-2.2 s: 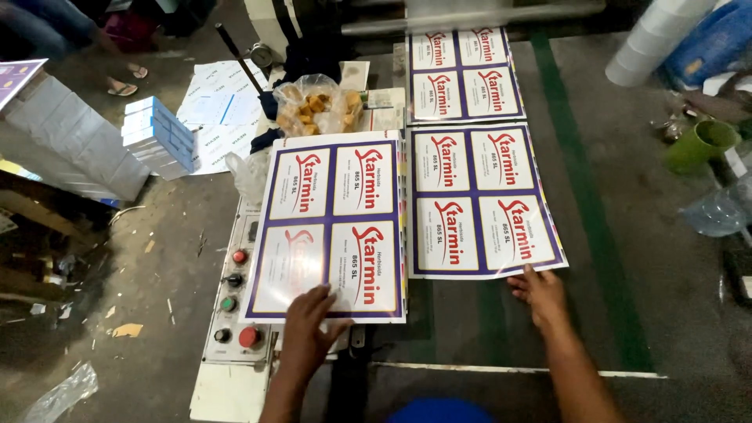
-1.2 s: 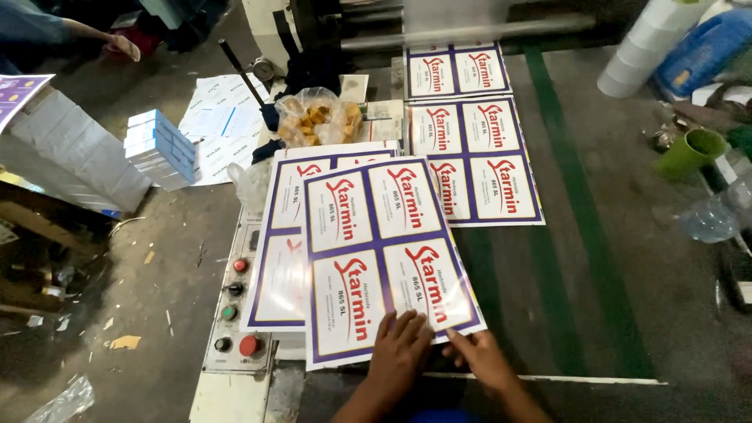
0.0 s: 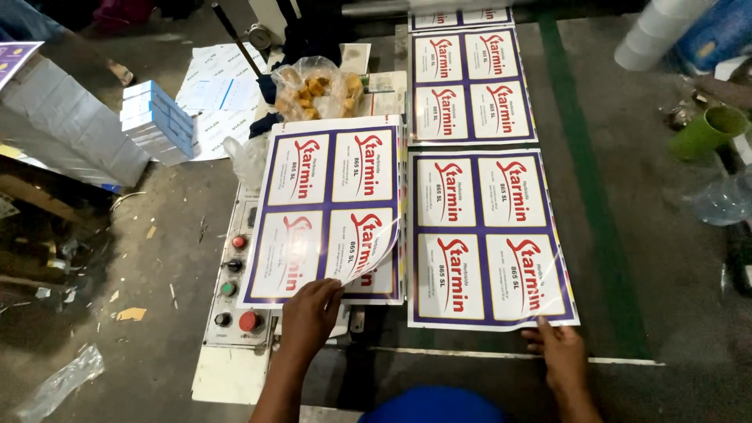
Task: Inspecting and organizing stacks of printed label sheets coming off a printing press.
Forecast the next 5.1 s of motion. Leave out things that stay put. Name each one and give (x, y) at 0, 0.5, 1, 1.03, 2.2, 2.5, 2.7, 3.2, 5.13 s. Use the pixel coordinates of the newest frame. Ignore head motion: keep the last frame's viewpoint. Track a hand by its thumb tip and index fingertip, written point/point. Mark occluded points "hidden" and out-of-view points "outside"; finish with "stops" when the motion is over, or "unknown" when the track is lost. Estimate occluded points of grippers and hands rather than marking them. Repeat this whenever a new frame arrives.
Starmin label sheet: (488, 233) (482, 184) stops
Starmin label sheet: (329, 211) (332, 211) (349, 221) (349, 220) (376, 238) (381, 243) (387, 237) (210, 163) (494, 271)
Starmin label sheet: hidden hidden hidden hidden (378, 234) (381, 241) (409, 251) (497, 232) (451, 64)
Starmin label sheet: hidden hidden hidden hidden (283, 209) (283, 209) (283, 209) (283, 209) (330, 213)
left hand: (340, 292)/(337, 285) (361, 295)/(358, 283) (402, 315)/(389, 280) (399, 312)/(388, 283) (428, 322)/(419, 319) (428, 312)/(422, 312) (359, 286)/(356, 281) (130, 284)/(126, 293) (350, 307)/(346, 299)
right hand: (542, 318)/(539, 318) (522, 304)/(516, 301) (449, 302)/(441, 305) (448, 303)/(440, 307) (455, 301)/(444, 302) (456, 313)/(451, 307) (478, 311)/(474, 307) (545, 316)/(543, 313) (593, 364)/(596, 353)

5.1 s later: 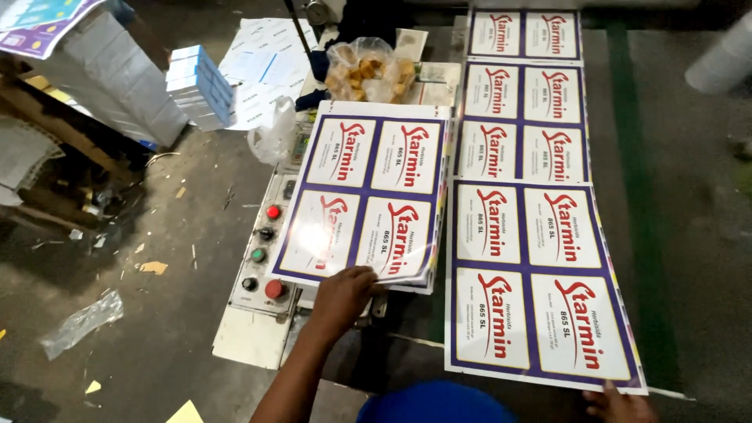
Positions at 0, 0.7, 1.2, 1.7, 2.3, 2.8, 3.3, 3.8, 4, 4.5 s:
Starmin label sheet: (531, 274) (534, 247) (522, 134) stops
Starmin label sheet: (367, 194) (373, 200) (387, 201) (446, 240) (529, 269) (528, 275) (533, 268) (541, 242) (544, 222) (587, 78)
Starmin label sheet: hidden hidden hidden (366, 192) (366, 192) (366, 192) (366, 192) (366, 192) (366, 192) (386, 207)
left hand: (375, 288)/(373, 279) (357, 268)/(354, 262) (393, 288)/(396, 275) (406, 308)/(400, 290) (249, 283)/(238, 290) (253, 283)/(240, 286) (249, 284)/(240, 282) (304, 266)/(291, 253) (370, 294)/(360, 257) (380, 287)/(382, 277)
right hand: (610, 385)/(615, 376) (573, 347)/(569, 344) (527, 337)/(524, 327) (506, 326)/(502, 323) (594, 376)/(598, 362) (595, 394)/(597, 387) (591, 388)/(592, 382) (572, 348)/(570, 343) (568, 315)/(566, 314) (522, 322)/(519, 313)

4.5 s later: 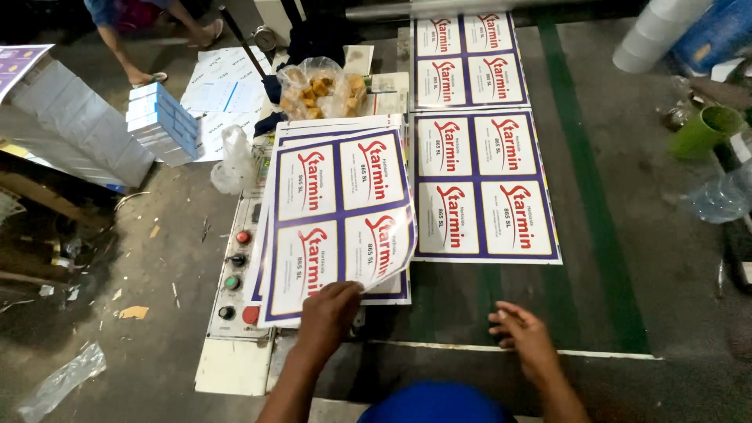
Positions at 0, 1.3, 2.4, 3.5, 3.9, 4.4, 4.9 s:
Starmin label sheet: (341, 221) (501, 264) (465, 108) stops
Starmin label sheet: hidden (328, 211) (383, 243) (489, 256) (471, 238) (453, 83) (453, 83)
Starmin label sheet: hidden hidden (289, 203) (333, 213) (334, 216) (337, 221) (388, 246)
left hand: (359, 300)/(359, 289) (337, 293)/(336, 285) (420, 327)/(421, 311) (340, 286)/(338, 278) (345, 286)/(342, 279) (362, 301)/(363, 288) (424, 330)/(417, 305)
right hand: (503, 313)/(500, 304) (576, 349)/(579, 346) (455, 326)/(449, 316) (575, 360)/(573, 352) (546, 341)/(543, 336) (518, 313)/(514, 308) (479, 316)/(475, 312)

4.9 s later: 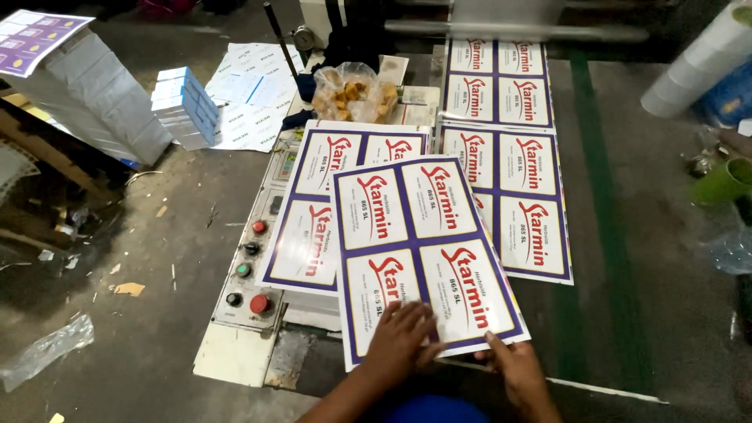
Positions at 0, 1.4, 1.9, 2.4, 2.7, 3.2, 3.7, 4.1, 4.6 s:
Starmin label sheet: (421, 253) (514, 258) (507, 110) stops
Starmin label sheet: (317, 200) (356, 212) (383, 224) (430, 261) (479, 274) (531, 286) (518, 272) (497, 155) (497, 155)
Starmin label sheet: hidden hidden hidden (368, 203) (368, 203) (388, 211) (382, 217) (385, 227) (406, 278)
left hand: (435, 342)/(430, 316) (345, 283)/(343, 277) (401, 319)/(403, 306) (408, 327)/(407, 309) (371, 321)/(358, 284) (346, 288)/(343, 283) (338, 280)/(336, 273) (345, 288)/(345, 278) (439, 367)/(442, 345)
right hand: (488, 336)/(484, 331) (554, 356)/(554, 352) (503, 351)/(500, 339) (503, 348)/(497, 346) (552, 374)/(546, 370) (583, 403)/(580, 398) (558, 376)/(554, 371) (552, 364)/(549, 355) (460, 349)/(454, 344)

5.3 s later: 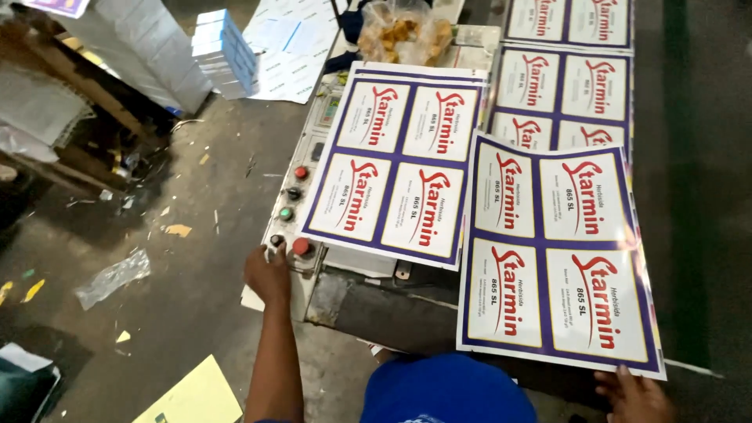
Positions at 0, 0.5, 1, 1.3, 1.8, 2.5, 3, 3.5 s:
Starmin label sheet: (550, 249) (571, 262) (568, 220) (571, 186) (626, 69) stops
Starmin label sheet: (396, 162) (396, 162) (396, 162) (433, 156) (497, 185) (530, 234) (568, 238) (564, 182)
Starmin label sheet: hidden hidden hidden hidden (354, 142) (354, 142) (396, 160) (395, 155)
left hand: (284, 245)/(268, 246) (277, 244)/(268, 248) (329, 243)/(311, 229) (399, 266)/(395, 241) (448, 289)/(454, 274) (420, 265)/(410, 231) (391, 246)/(392, 238) (394, 239)/(394, 230)
right hand: (621, 369)/(621, 356) (626, 383)/(625, 374) (598, 327)/(594, 323) (602, 292)/(597, 287) (504, 304)/(498, 289) (583, 337)/(583, 331) (600, 343)/(607, 335) (590, 276)/(585, 274)

